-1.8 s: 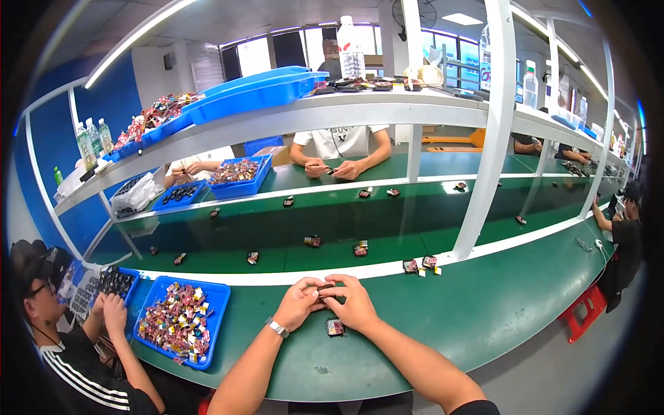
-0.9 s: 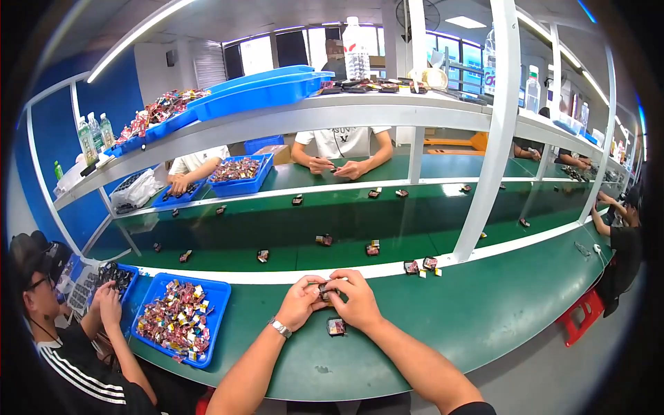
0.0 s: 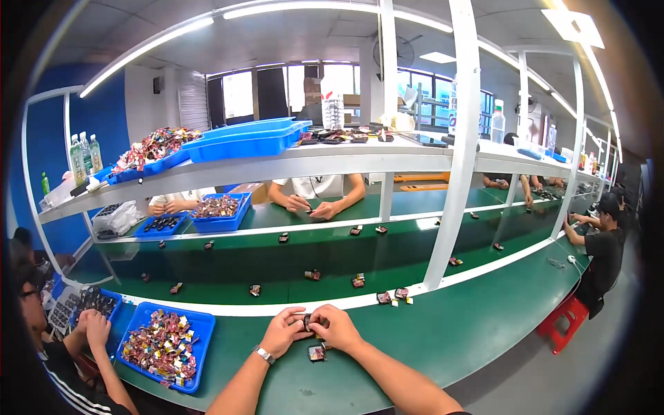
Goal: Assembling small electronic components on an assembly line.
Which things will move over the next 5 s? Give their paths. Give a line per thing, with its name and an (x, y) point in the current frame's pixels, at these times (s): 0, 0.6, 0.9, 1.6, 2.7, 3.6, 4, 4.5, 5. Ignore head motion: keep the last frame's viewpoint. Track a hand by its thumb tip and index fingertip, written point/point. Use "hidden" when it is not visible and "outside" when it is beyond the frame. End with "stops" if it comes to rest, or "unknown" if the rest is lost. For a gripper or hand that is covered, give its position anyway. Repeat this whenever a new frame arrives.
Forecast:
small black electronic module: (309, 323) (436, 293) stops
small black electronic module: (358, 281) (358, 281) (355, 280) (294, 325) (303, 322) (307, 323) (307, 321) (309, 321) (313, 320)
right hand: (312, 326)/(314, 321) (432, 296)/(436, 293) (362, 283)/(378, 273) (317, 328)/(307, 308) (318, 330)/(316, 324) (312, 330)/(311, 326) (307, 328)/(306, 324) stops

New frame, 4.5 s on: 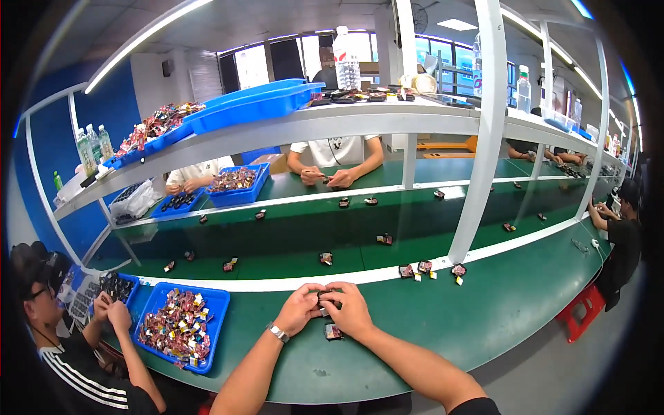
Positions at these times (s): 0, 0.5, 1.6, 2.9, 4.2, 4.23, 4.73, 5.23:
small black electronic module: (324, 300) (325, 300) (324, 299) (324, 298) (333, 272) (334, 263) (379, 257) (379, 257)
small black electronic module: (384, 240) (384, 240) (384, 240) (384, 240) (384, 240) (384, 240) (425, 234) hidden
small black electronic module: (326, 258) (326, 258) (326, 258) (326, 258) (326, 258) (326, 258) (326, 258) (337, 244)
left hand: (316, 297)/(323, 289) (317, 299)/(321, 289) (314, 296)/(318, 288) (318, 298)/(323, 286) (316, 287)/(317, 275) (315, 287)/(317, 275) (322, 294)/(327, 284) (321, 295)/(328, 287)
right hand: (324, 304)/(323, 299) (325, 302)/(323, 297) (323, 305)/(318, 297) (327, 299)/(325, 294) (332, 276)/(334, 263) (333, 271)/(335, 259) (426, 235)/(436, 224) (384, 245)/(390, 240)

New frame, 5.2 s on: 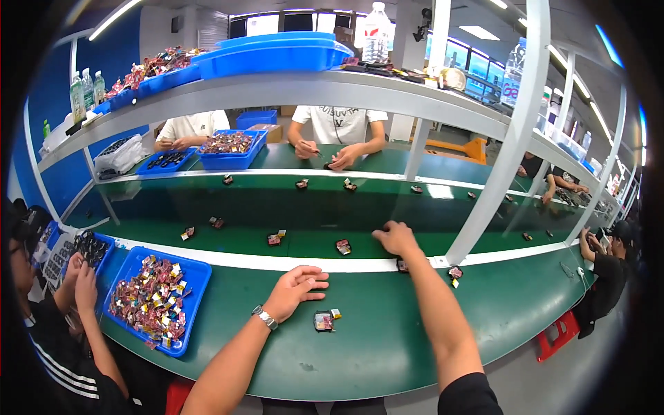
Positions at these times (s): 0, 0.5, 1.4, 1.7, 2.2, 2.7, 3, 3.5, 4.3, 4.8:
small black electronic module: (384, 232) (371, 307) (365, 324) (345, 324) (350, 323) (336, 288) (367, 289) (357, 291) (335, 301) (342, 299)
left hand: (315, 279)/(322, 272) (322, 289)/(329, 283) (311, 282)/(314, 283) (313, 283)/(316, 284) (316, 284)/(319, 281) (299, 270)/(307, 266) (303, 273)/(310, 264) (315, 281)/(322, 271) stops
right hand: (382, 234)/(389, 230) (352, 290)/(354, 278) (356, 300)/(355, 278) (347, 311)/(342, 285) (344, 308)/(346, 285) (306, 289)/(307, 272) (319, 284)/(317, 276) (327, 294)/(326, 288) (322, 294)/(322, 290) (322, 292)/(321, 287)

